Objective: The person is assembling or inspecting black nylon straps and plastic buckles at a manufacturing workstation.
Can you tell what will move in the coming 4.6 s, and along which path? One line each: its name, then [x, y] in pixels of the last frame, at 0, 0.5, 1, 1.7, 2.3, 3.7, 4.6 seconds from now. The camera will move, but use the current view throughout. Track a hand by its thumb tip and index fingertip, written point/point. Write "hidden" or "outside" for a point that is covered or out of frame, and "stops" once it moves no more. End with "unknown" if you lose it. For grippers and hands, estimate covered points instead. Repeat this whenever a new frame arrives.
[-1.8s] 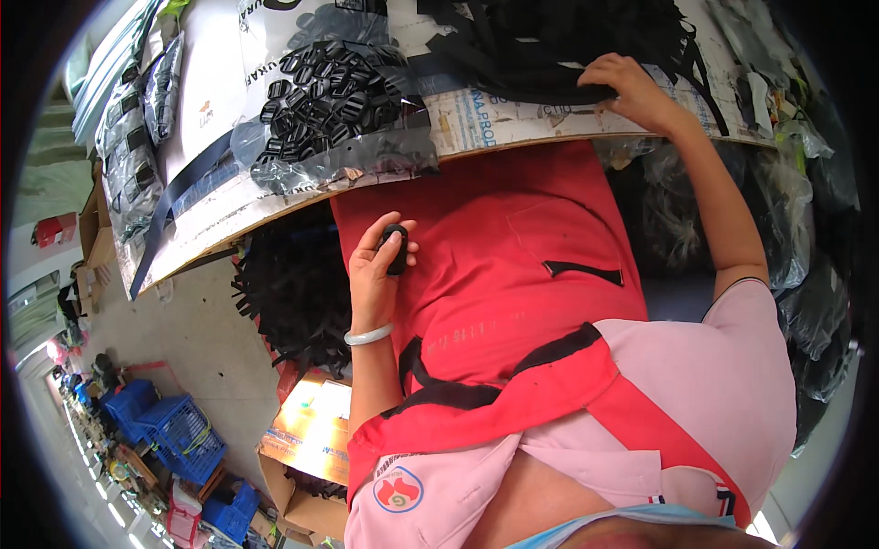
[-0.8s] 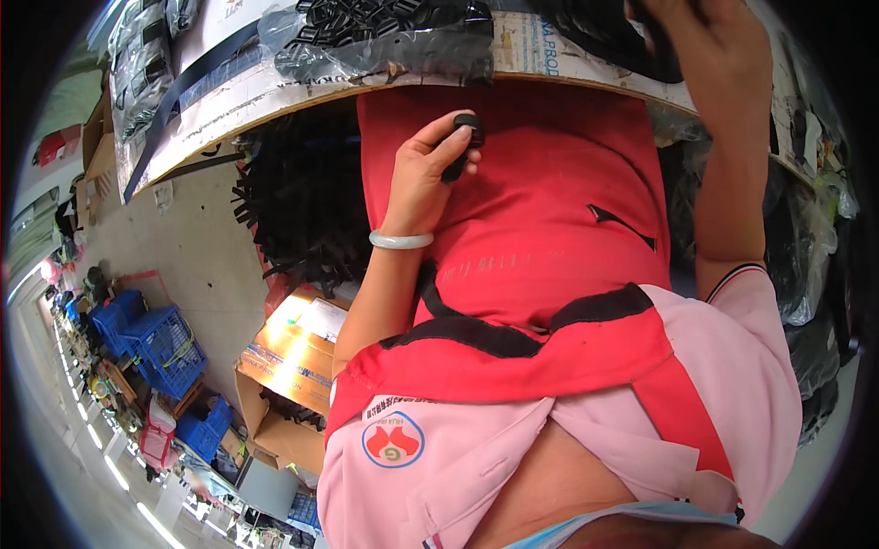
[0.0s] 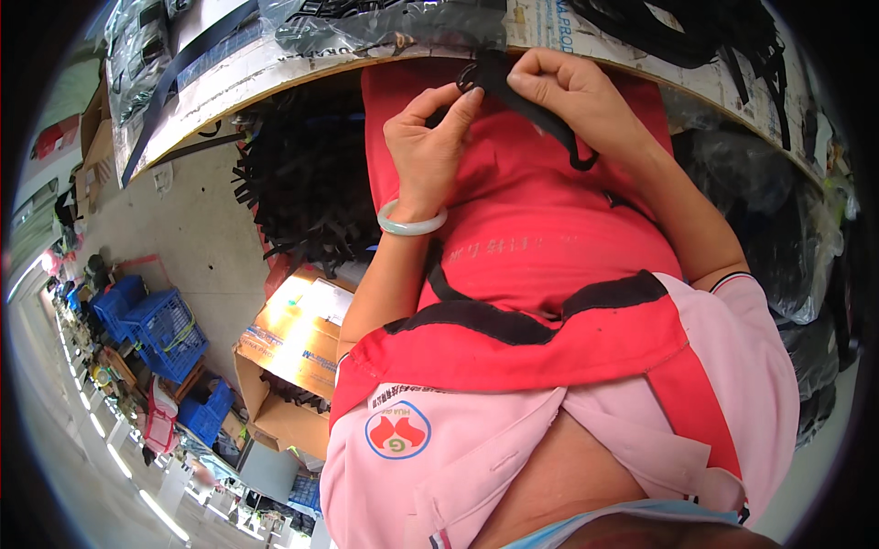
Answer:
black nylon strap: [545, 119] [533, 120] [502, 88] [477, 142] hidden hidden hidden
black nylon strap: hidden hidden hidden hidden hidden [522, 145] [481, 122]
small handful of black plastic buckles: [460, 89] [467, 93] [468, 107] [449, 136] [356, 156] [449, 138] [452, 117]
left hand: [475, 98]/[473, 92] [476, 106]/[469, 94] [467, 92]/[479, 90] [459, 133]/[467, 127] [356, 144]/[346, 124] [450, 101]/[466, 95] [453, 109]/[459, 97]
right hand: [515, 79]/[514, 87] [506, 80]/[496, 86] [512, 101]/[511, 89] [484, 106]/[487, 120] outside [476, 101]/[472, 92] [482, 82]/[490, 102]

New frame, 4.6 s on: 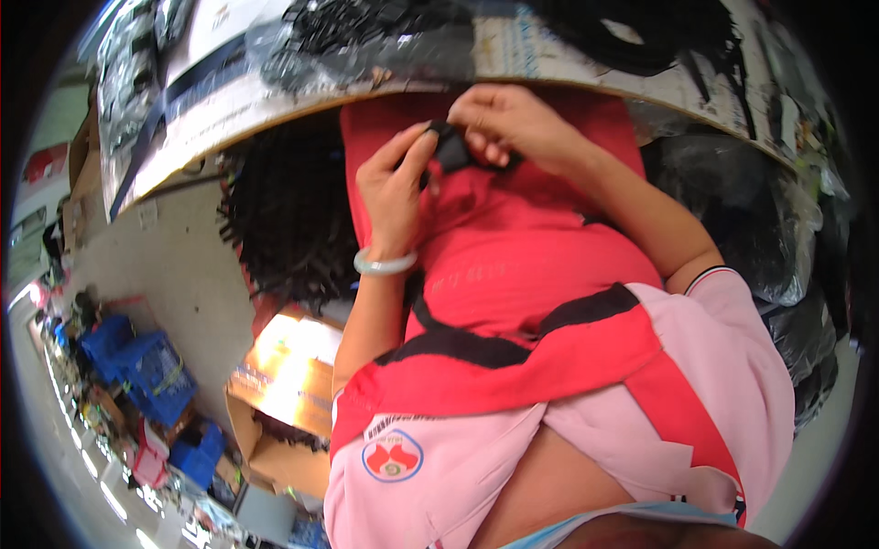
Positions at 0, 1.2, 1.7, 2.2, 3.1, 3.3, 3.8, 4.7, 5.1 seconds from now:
black nylon strap: hidden [507, 66] [506, 165] [494, 178] [493, 169] [484, 180] [468, 156] [451, 149] [451, 175]
black plastic buckle: hidden [410, 148] [426, 131] [430, 124] [433, 130] [436, 128] [435, 131] [433, 132] [441, 152]
left hand: [429, 140]/[434, 128] [411, 147]/[406, 116] [435, 138]/[433, 123] [434, 136]/[427, 120] [420, 137]/[438, 133] [407, 127]/[431, 130] [423, 130]/[434, 123] [431, 143]/[424, 130] [435, 160]/[432, 148]
right hand: [455, 113]/[464, 131] [531, 91]/[526, 88] [491, 147]/[498, 164] [463, 146]/[456, 154] [455, 119]/[446, 122] [456, 129]/[454, 128] [457, 142]/[457, 134] [450, 126]/[454, 141] [454, 144]/[460, 158]

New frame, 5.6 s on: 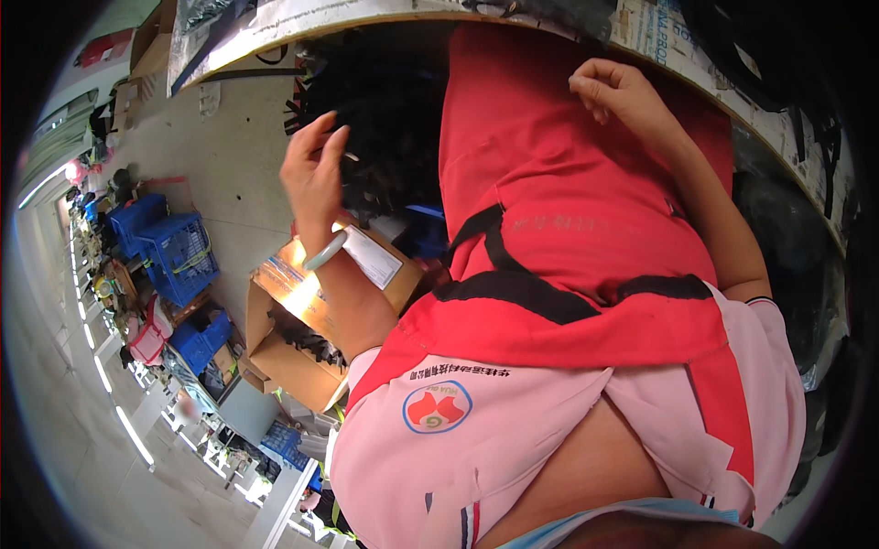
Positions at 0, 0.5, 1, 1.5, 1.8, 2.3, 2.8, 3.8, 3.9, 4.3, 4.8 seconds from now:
black nylon strap: hidden hidden hidden hidden hidden [670, 47] [659, 92] [629, 104] [601, 107] [589, 107] [585, 74]
handful of black plastic buckles: hidden outside outside [556, 46] [576, 115] [572, 108] [590, 117] [526, 125] [538, 124] [540, 98] [536, 104]
left hand: [340, 134]/[331, 117] outside outside outside/[576, 0] [599, 83]/[611, 108] [581, 76]/[589, 97] [616, 91]/[623, 92] [538, 89]/[546, 88] [552, 84]/[559, 81] [569, 83]/[570, 64] [567, 88]/[569, 74]
right hand: [572, 81]/[572, 91] [567, 107]/[568, 113] [573, 104]/[572, 108] [616, 26]/[600, 31] [617, 88]/[600, 83] [663, 43]/[665, 35] [641, 92]/[642, 74] [664, 71]/[651, 67] [612, 88]/[601, 96] [607, 76]/[594, 87] [603, 71]/[586, 69]

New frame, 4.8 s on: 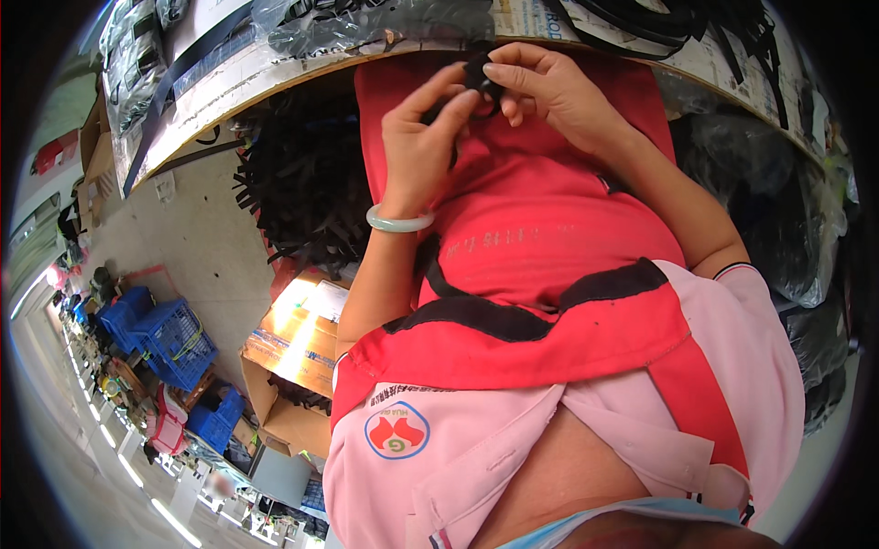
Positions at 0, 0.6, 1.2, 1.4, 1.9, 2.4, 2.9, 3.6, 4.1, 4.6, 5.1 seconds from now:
black nylon strap: [482, 75] [496, 106] [480, 104] [476, 110] [472, 122] [464, 131] hidden hidden hidden hidden hidden
black nylon strap: hidden hidden hidden hidden hidden hidden outside [532, 131] [523, 101] [514, 119] [525, 116]
handful of black plastic buckles: [442, 124] [447, 127] [437, 131] [441, 136] [432, 145] [424, 170] [286, 229] [448, 129] [437, 109] [419, 106] [440, 111]
left hand: [468, 97]/[467, 81] [467, 88]/[464, 78] [462, 97]/[453, 82] [463, 102]/[454, 89] [453, 118]/[448, 101] [454, 144]/[458, 128] [259, 216]/[268, 192] [477, 123]/[478, 124] [451, 86]/[448, 79] [442, 89]/[438, 81] [456, 93]/[449, 80]
right hand: [496, 67]/[482, 70] [496, 92]/[504, 84] [486, 85]/[490, 80] [479, 89]/[480, 80] [477, 101]/[473, 99] [475, 102]/[480, 112] outside [473, 106]/[467, 91] [486, 56]/[486, 69] [468, 73]/[466, 92] [472, 63]/[472, 73]

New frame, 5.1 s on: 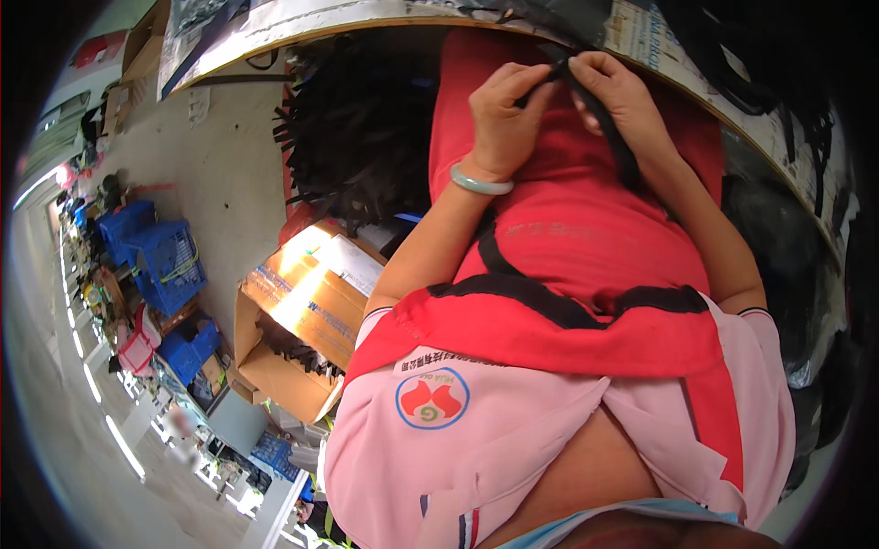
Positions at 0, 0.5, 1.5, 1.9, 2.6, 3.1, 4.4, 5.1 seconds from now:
black nylon strap: [608, 128] [565, 81] hidden hidden hidden hidden hidden hidden
black nylon strap: hidden hidden outside [650, 9] [624, 125] [609, 131] [570, 109] [435, 143]
handful of black plastic buckles: [530, 96] [525, 111] [296, 180] [483, 105] [526, 107] [524, 112] [529, 113] [359, 174]
left hand: [550, 86]/[548, 71] [533, 76]/[540, 74] [284, 155]/[285, 140] [500, 89]/[500, 81] [526, 80]/[554, 72] [523, 85]/[545, 78] [545, 85]/[547, 77] [359, 145]/[369, 137]
right hand: [576, 63]/[570, 72] [583, 91]/[580, 86] [654, 2]/outside [633, 7]/[633, 1] [594, 88]/[588, 103] [578, 93]/[567, 106] [577, 106]/[590, 122] [585, 63]/[583, 69]

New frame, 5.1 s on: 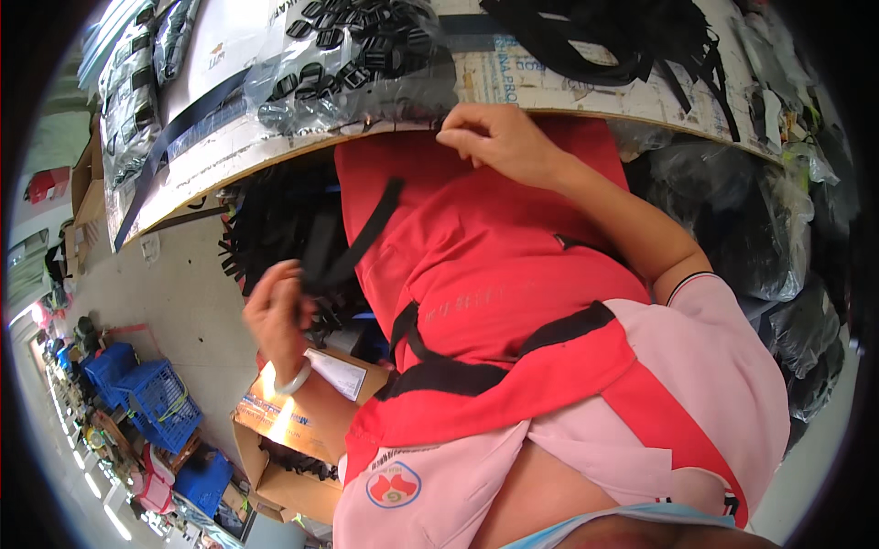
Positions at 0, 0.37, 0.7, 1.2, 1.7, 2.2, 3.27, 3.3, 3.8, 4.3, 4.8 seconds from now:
black nylon strap: hidden [526, 20] [545, 43] [555, 52] [540, 48] [540, 53] [526, 200] [525, 200] [513, 192] [469, 171] [451, 197]
handful of black plastic buckles: [297, 302] [319, 249] [406, 203] [418, 201] [426, 199] [429, 198] [438, 180] [438, 181] [431, 193] [429, 189] [418, 204]
left hand: [289, 278]/[295, 267] [310, 242]/[304, 220] [396, 189]/[406, 175] [423, 185]/[428, 176] [425, 179]/[433, 169] [429, 184]/[431, 161] [451, 175]/[459, 167] [455, 176]/[461, 167] [452, 181]/[448, 167] [434, 162]/[437, 155] [434, 190]/[439, 179]
right hand: [447, 134]/[450, 138] [529, 32]/[530, 19] [544, 49]/[540, 23] [545, 53]/[540, 34] [542, 53]/[541, 36] [542, 52]/[542, 42] [480, 160]/[482, 172] [477, 160]/[480, 173] [463, 148]/[455, 151] [472, 160]/[472, 150] [457, 169]/[465, 182]

